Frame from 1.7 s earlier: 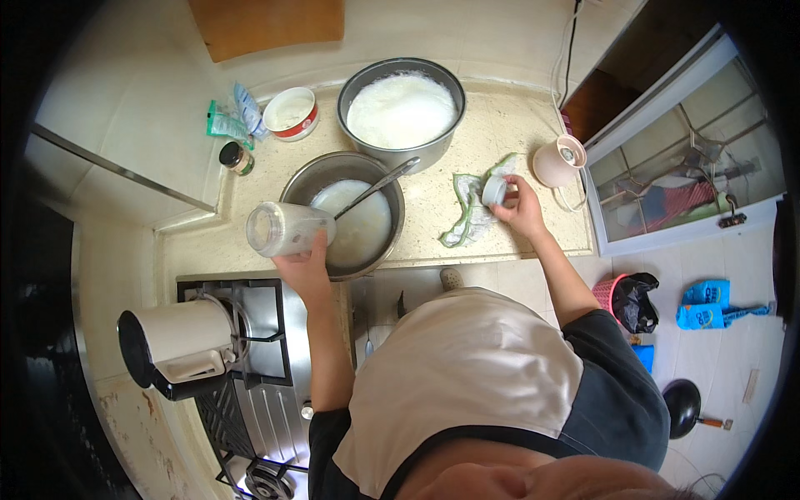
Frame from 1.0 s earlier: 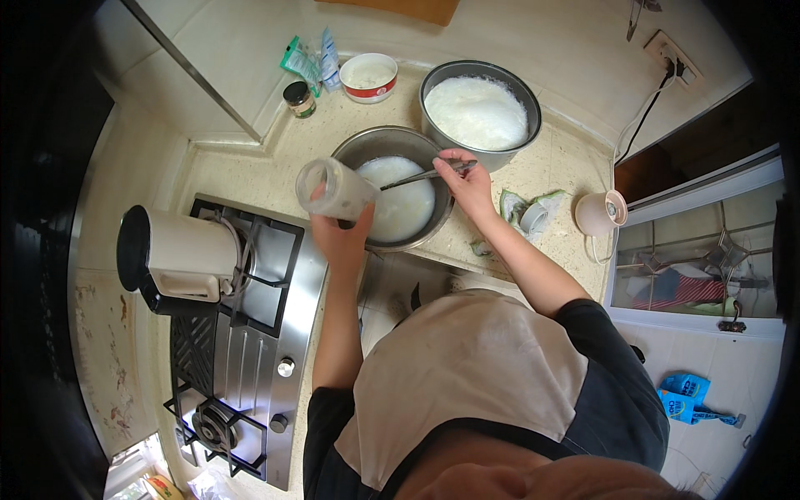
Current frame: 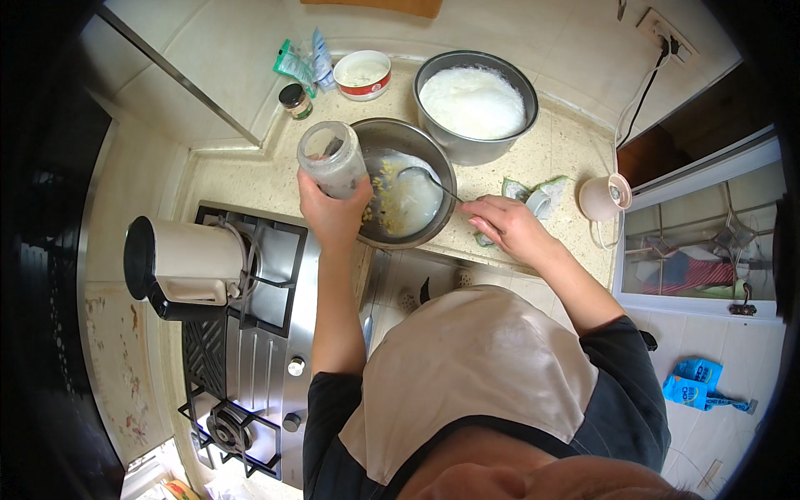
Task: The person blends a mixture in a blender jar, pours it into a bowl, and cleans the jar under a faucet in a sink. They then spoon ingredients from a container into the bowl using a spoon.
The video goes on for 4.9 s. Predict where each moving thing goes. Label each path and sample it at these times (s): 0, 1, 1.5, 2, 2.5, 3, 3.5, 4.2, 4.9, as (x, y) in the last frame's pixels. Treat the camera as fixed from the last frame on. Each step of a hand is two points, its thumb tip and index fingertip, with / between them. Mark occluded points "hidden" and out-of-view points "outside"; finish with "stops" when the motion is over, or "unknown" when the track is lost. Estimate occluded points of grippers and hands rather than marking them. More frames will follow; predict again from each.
clear plastic blender jar: (332, 160) (359, 186) (377, 179) (363, 183) (330, 181) (327, 172) (332, 192) (359, 182) (325, 181)
metal ladle: (448, 191) (464, 128) (435, 130) (441, 148) (429, 164) (460, 183) (448, 155) (394, 137) (429, 162)
left hand: (366, 178)/(322, 157) (373, 212)/(332, 183) (390, 208)/(350, 181) (387, 207)/(347, 183) (365, 195)/(321, 178) (361, 187)/(317, 171) (360, 209)/(318, 189) (378, 208)/(334, 184) (358, 199)/(317, 179)
right hand: (471, 221)/(464, 207) (532, 91)/(509, 107) (481, 122)/(473, 125) (484, 186)/(476, 171) (456, 197)/(448, 188) (493, 167)/(482, 177) (495, 124)/(480, 139) (452, 143)/(443, 139) (462, 197)/(453, 189)

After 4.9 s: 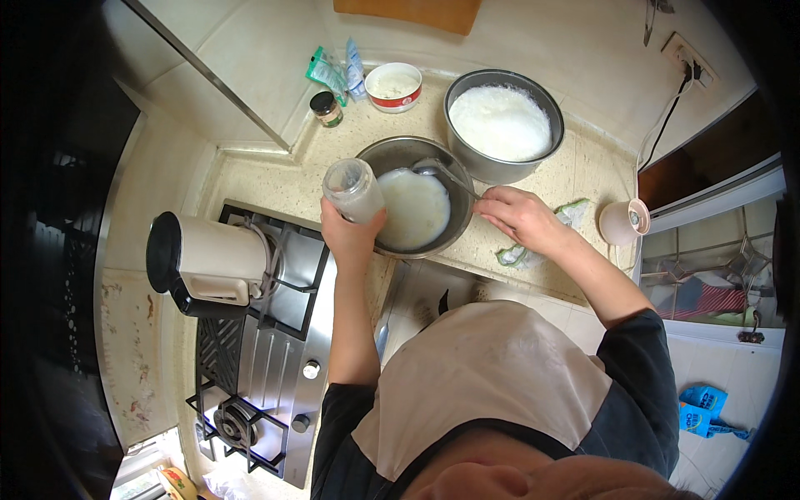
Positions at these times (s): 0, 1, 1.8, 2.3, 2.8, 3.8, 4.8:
clear plastic blender jar: (354, 191) (372, 206) (387, 197) (358, 195) (340, 195) (339, 212) (349, 198)
metal ladle: (458, 181) (480, 159) (430, 206) (467, 198) (461, 197) (449, 188) (479, 211)
left hand: (385, 211)/(346, 189) (392, 227)/(359, 200) (405, 224)/(371, 201) (381, 223)/(354, 187) (362, 227)/(329, 174) (364, 228)/(329, 202) (376, 211)/(342, 190)
right hand: (487, 217)/(478, 208) (531, 134)/(516, 147) (483, 253)/(467, 241) (490, 210)/(485, 206) (483, 197)/(475, 199) (470, 224)/(460, 215) (513, 192)/(501, 202)

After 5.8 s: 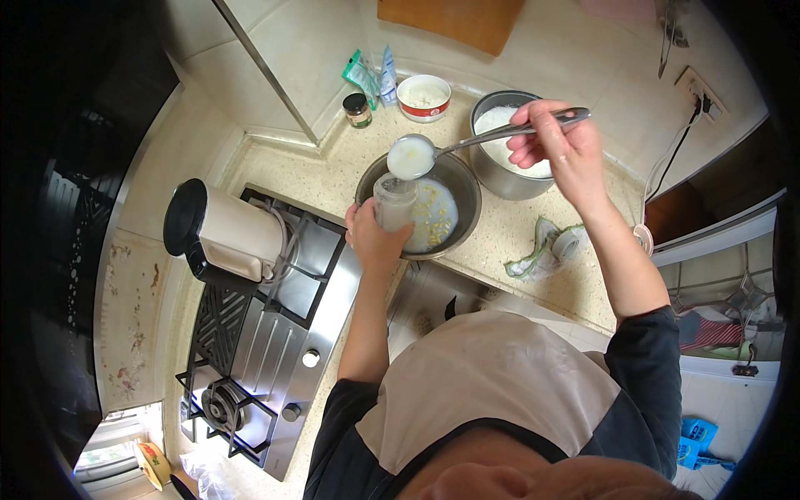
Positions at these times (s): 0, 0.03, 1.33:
clear plastic blender jar: (395, 203) (395, 202) (380, 190)
metal ladle: (481, 137) (479, 138) (492, 213)
right hand: (537, 105)/(517, 120) (530, 108)/(511, 124) (525, 204)/(514, 212)

